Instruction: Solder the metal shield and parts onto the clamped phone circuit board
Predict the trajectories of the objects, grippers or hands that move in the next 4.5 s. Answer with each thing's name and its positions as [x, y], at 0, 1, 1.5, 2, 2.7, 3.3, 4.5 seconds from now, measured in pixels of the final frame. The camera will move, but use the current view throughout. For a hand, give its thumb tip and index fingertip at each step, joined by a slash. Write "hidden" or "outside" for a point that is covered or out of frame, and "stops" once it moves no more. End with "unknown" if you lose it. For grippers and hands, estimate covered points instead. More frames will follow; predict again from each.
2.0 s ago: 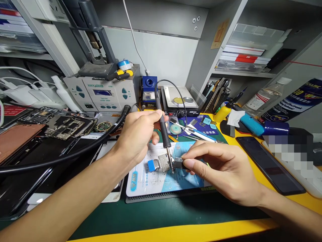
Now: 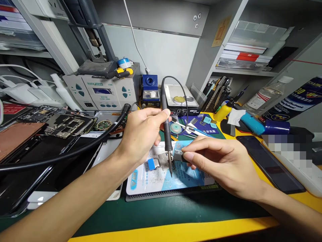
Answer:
small metal shield: [179, 155] [174, 165] [173, 162] [173, 156] [175, 156] [175, 157] [181, 155]
right hand: [185, 155]/[183, 159] [181, 165]/[177, 168] [181, 162]/[177, 164] [182, 159]/[177, 159] [182, 158]/[179, 159] [181, 158]/[178, 159] [186, 154]/[184, 157]

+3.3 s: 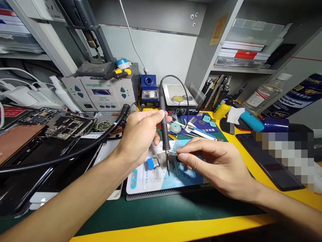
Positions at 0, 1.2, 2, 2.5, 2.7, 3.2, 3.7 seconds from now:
black soldering iron: [165, 130] [162, 130] [165, 133] [163, 130] [160, 129] [155, 124] [162, 92]
small metal shield: [174, 156] [180, 154] [171, 160] [176, 154] [177, 149] [182, 140] [191, 152]
left hand: [168, 113]/[169, 117] [168, 110]/[170, 115] [173, 114]/[173, 118] [171, 111]/[168, 117] [168, 108]/[165, 114] [166, 102]/[159, 108] [175, 88]/[165, 89]
right hand: [180, 157]/[177, 158] [185, 152]/[183, 156] [179, 161]/[175, 164] [180, 152]/[181, 159] [182, 146]/[180, 151] [192, 142]/[183, 143] [196, 146]/[191, 148]

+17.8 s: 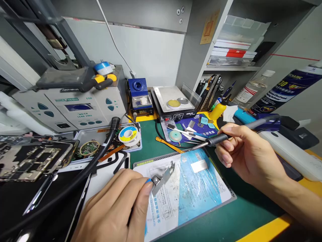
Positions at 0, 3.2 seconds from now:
black soldering iron: [221, 138] [225, 146]
right hand: [221, 127]/[235, 142] [217, 141]/[222, 151]

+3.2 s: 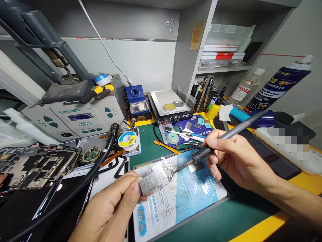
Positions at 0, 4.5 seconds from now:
right hand: [207, 140]/[212, 150] [216, 135]/[214, 142]

